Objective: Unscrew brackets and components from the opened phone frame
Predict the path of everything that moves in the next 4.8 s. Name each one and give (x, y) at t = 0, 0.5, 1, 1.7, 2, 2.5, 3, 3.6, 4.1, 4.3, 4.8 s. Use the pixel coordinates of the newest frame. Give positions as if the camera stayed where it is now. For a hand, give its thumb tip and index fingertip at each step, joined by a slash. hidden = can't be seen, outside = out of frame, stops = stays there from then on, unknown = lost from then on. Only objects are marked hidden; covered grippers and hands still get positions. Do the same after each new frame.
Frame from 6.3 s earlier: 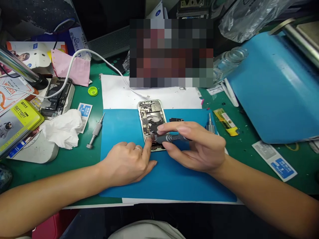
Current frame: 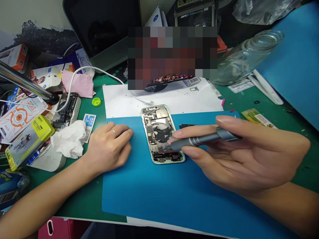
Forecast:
gray precision screwdriver: hidden hidden hidden hidden hidden hidden hidden hidden (307, 219) outside hidden
dark gray precision screwdriver: hidden hidden hidden (222, 139) (222, 139) (222, 139) (222, 139) (222, 139) (222, 139) (222, 139) (231, 144)

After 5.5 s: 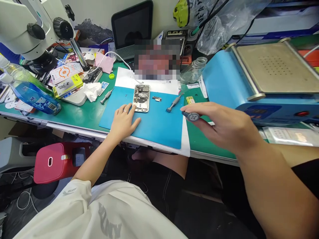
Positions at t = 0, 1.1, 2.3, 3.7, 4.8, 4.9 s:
dark gray precision screwdriver: (191, 116) (158, 93) (141, 96) stops
right hand: (189, 118)/(182, 112) (152, 101)/(153, 83) (139, 100)/(140, 86) (141, 98)/(143, 83) (141, 100)/(142, 85) (141, 100)/(142, 85)

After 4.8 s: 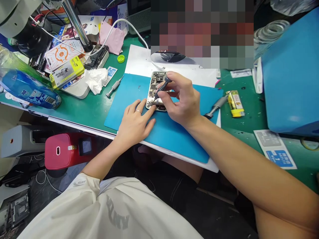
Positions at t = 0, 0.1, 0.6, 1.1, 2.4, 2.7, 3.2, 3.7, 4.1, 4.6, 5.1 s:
right hand: (160, 96)/(167, 75) (160, 96)/(166, 75) (159, 97)/(164, 76) (159, 96)/(164, 75) (158, 96)/(156, 80) (156, 98)/(160, 81) (157, 94)/(161, 80) (154, 96)/(159, 81) (156, 96)/(162, 79) stops

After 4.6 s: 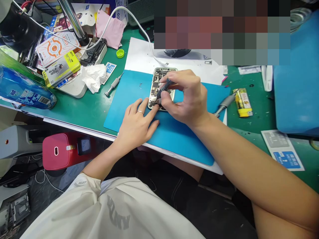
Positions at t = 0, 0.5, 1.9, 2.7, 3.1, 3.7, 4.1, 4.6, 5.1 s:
dark gray precision screwdriver: (164, 88) (166, 86) (163, 87) (165, 86) (164, 86) (173, 82) (179, 79) (187, 77) (255, 49)
left hand: (158, 121)/(158, 105) (157, 120)/(158, 106) (151, 119)/(159, 107) (151, 117)/(155, 105) (152, 118)/(155, 105) (153, 116)/(155, 103) (153, 107)/(154, 98) (155, 102)/(156, 103) (147, 104)/(148, 105)
right hand: (161, 96)/(167, 78) (158, 96)/(168, 77) (158, 95)/(166, 76) (159, 95)/(168, 74) (157, 96)/(167, 74) (165, 90)/(182, 63) (169, 90)/(187, 62) (175, 89)/(198, 58) (231, 56)/(286, 13)

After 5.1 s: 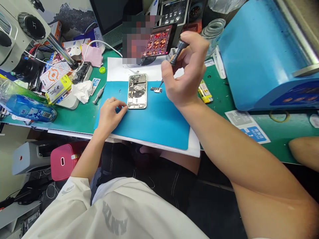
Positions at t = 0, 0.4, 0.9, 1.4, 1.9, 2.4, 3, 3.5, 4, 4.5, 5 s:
dark gray precision screwdriver: (173, 60) (169, 63) (156, 76) (143, 85) (141, 86) (142, 85) (142, 85) (142, 85) (143, 84) stops
small metal bracket: hidden hidden hidden hidden hidden hidden (130, 101) (130, 101) (127, 101) (113, 96) (114, 99)
left hand: (126, 107)/(127, 108) (114, 105)/(115, 105) (115, 111)/(115, 105) (131, 112)/(131, 105) (130, 112)/(132, 106) (134, 113)/(137, 103) (140, 116)/(136, 103) (139, 115)/(135, 102) (139, 115)/(133, 100) (120, 104)/(116, 94) (121, 107)/(116, 98)
right hand: (162, 66)/(178, 40) (160, 69)/(173, 45) (148, 83)/(157, 64) (135, 93)/(142, 80) (133, 92)/(142, 80) (135, 90)/(144, 76) (134, 89)/(145, 76) (134, 90)/(144, 76) (137, 88)/(148, 74) (135, 89)/(150, 76) (135, 91)/(148, 77)

